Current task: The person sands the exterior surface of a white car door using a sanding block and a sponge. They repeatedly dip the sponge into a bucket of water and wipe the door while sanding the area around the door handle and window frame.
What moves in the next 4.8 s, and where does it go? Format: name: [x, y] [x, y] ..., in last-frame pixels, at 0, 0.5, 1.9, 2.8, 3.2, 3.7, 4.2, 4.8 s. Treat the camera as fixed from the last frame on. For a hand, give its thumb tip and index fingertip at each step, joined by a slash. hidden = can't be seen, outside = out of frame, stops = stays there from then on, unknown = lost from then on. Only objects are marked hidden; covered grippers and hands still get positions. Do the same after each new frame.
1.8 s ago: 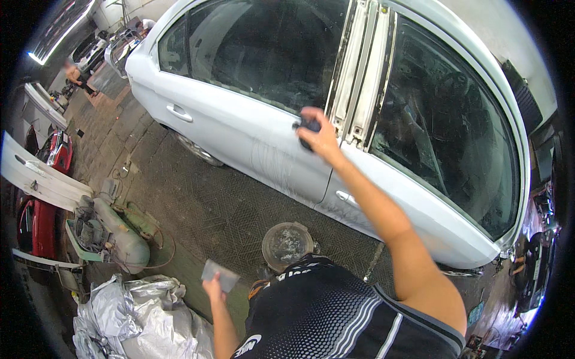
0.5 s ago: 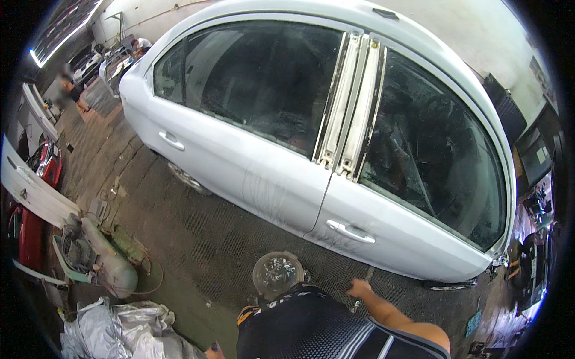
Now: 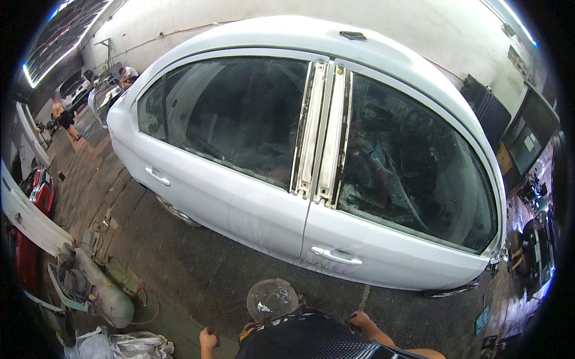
gray sandpaper sheet: [215, 338] [219, 328] [244, 262] [329, 262] [319, 262] [293, 285] [287, 290] [302, 243]
dark sponge: [351, 320] [354, 302] [263, 279] [253, 314] [249, 307] [240, 282] [247, 286] [216, 286]
left hand: [214, 334]/[211, 330] [214, 325]/[210, 318] [269, 280]/[260, 276] [244, 306]/[242, 304] [244, 298]/[246, 299] [242, 279]/[240, 280] [249, 286]/[244, 284] [214, 279]/[216, 274]
right hand: [345, 323]/[348, 319] [348, 304]/[350, 302] [268, 261]/[263, 259] [332, 258]/[329, 251] [319, 263]/[319, 254] [292, 284]/[294, 275] [287, 286]/[290, 282] [298, 236]/[309, 231]

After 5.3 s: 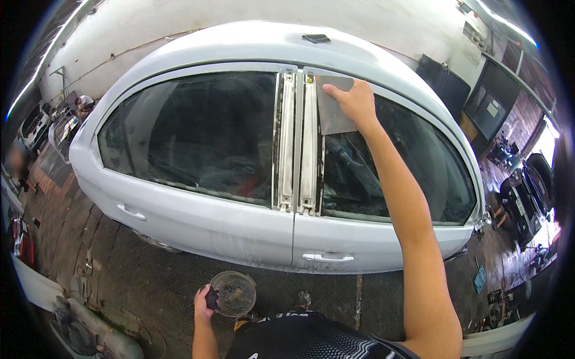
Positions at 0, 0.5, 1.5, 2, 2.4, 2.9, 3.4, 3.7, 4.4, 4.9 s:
gray sandpaper sheet: [336, 105] [334, 108] [337, 101] [339, 102] [324, 109] [340, 96] [345, 93] [338, 96] [341, 91] [305, 190]
dark sponge: [212, 298] [204, 329] [202, 327] [202, 326] [206, 327] [199, 316] [205, 325] [217, 267] [266, 38] [277, 201]
left hand: [206, 286]/[207, 287] [198, 318]/[198, 319] [194, 315]/[194, 315] [194, 315]/[195, 314] [198, 316]/[198, 315] [194, 305]/[195, 304] [197, 313]/[198, 313] [225, 257]/[221, 253] [285, 26]/[271, 30] [292, 199]/[288, 196]
right hand: [324, 88]/[342, 90] [325, 89]/[340, 91] [327, 84]/[342, 82] [327, 84]/[342, 83] [319, 88]/[334, 91] [323, 80]/[339, 75] [330, 78]/[342, 71] [327, 80]/[339, 76] [330, 72]/[338, 69] [333, 193]/[323, 184]

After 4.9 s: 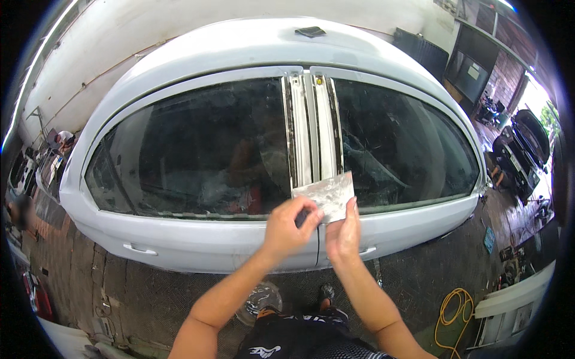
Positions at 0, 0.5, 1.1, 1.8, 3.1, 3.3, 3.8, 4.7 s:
gray sandpaper sheet: [325, 197] [297, 219] [270, 192] [279, 88] [282, 92] [290, 105] [291, 101] [276, 88]
dark sponge: [304, 216] [305, 241] [302, 231] [310, 127] [314, 130] [315, 130] [314, 127] hidden
left hand: [319, 211]/[313, 209] [316, 234]/[307, 217] [271, 181]/[265, 174] [292, 66]/[282, 54] [293, 69]/[283, 57] [293, 76]/[283, 67] [291, 70]/[282, 60] [287, 65]/[279, 55]
right hand: [355, 195]/[341, 186] [316, 226]/[299, 225] [304, 215]/[302, 191] [308, 125]/[305, 92] [311, 127]/[310, 96] [312, 127]/[310, 95] [312, 125]/[309, 89] [304, 122]/[305, 86]

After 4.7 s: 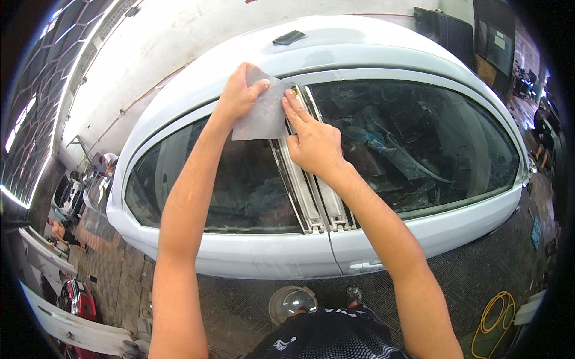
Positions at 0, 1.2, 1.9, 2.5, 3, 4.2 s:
gray sandpaper sheet: [263, 107] [264, 98] [281, 122] [282, 117] [285, 114] hidden
dark sponge: hidden hidden [310, 145] [324, 163] hidden hidden
left hand: [267, 82]/[259, 74] [274, 76]/[268, 64] [275, 93]/[266, 83] [280, 102]/[269, 100] [281, 98]/[269, 101] [295, 105]/[284, 98]
right hand: [295, 137]/[289, 100] [297, 137]/[290, 100] [308, 137]/[298, 109] [316, 158]/[304, 144] [314, 197]/[308, 189] [314, 198]/[311, 193]

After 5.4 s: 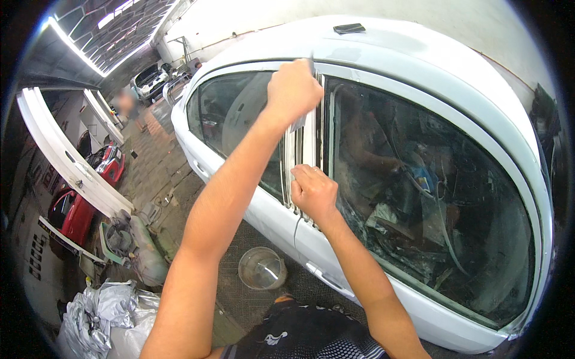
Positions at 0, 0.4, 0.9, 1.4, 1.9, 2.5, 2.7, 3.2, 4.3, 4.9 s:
gray sandpaper sheet: [304, 94] [278, 87] [290, 76] [310, 60] [298, 85] [295, 80] [301, 99] [288, 83] [287, 91] [276, 74]
left hand: [310, 83]/[303, 76] [288, 74]/[286, 71] [302, 70]/[307, 62] [319, 61]/[330, 50] [305, 74]/[309, 71] [305, 71]/[309, 65] [304, 84]/[310, 79] [290, 68]/[294, 62] [288, 77]/[292, 70] [286, 63]/[293, 54]
right hand: [299, 179]/[297, 175] [302, 179]/[297, 173] [312, 184]/[305, 175] [319, 184]/[311, 172] [320, 186]/[312, 175] [318, 186]/[310, 175] stops

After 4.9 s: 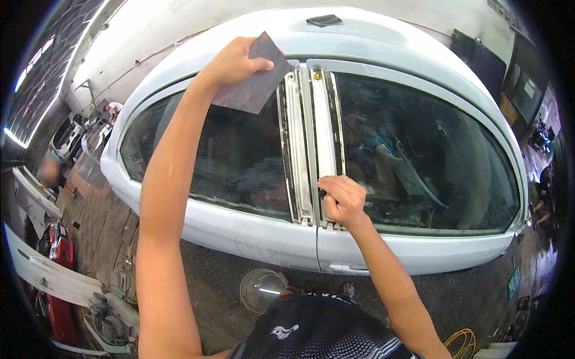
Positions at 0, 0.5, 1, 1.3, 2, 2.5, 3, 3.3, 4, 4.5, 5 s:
gray sandpaper sheet: [254, 79] [286, 90] [288, 85] [302, 95] [299, 108] [282, 86] [300, 107] [301, 110] [287, 84] [285, 63] [266, 89]
left hand: [269, 63]/[271, 53] [297, 75]/[299, 64] [298, 71]/[301, 61] [307, 80]/[309, 69] [299, 89]/[299, 79] [292, 74]/[298, 63] [303, 86]/[304, 80] [300, 89]/[300, 80] [297, 69]/[300, 58] [304, 59]/[312, 43] [267, 70]/[267, 63]

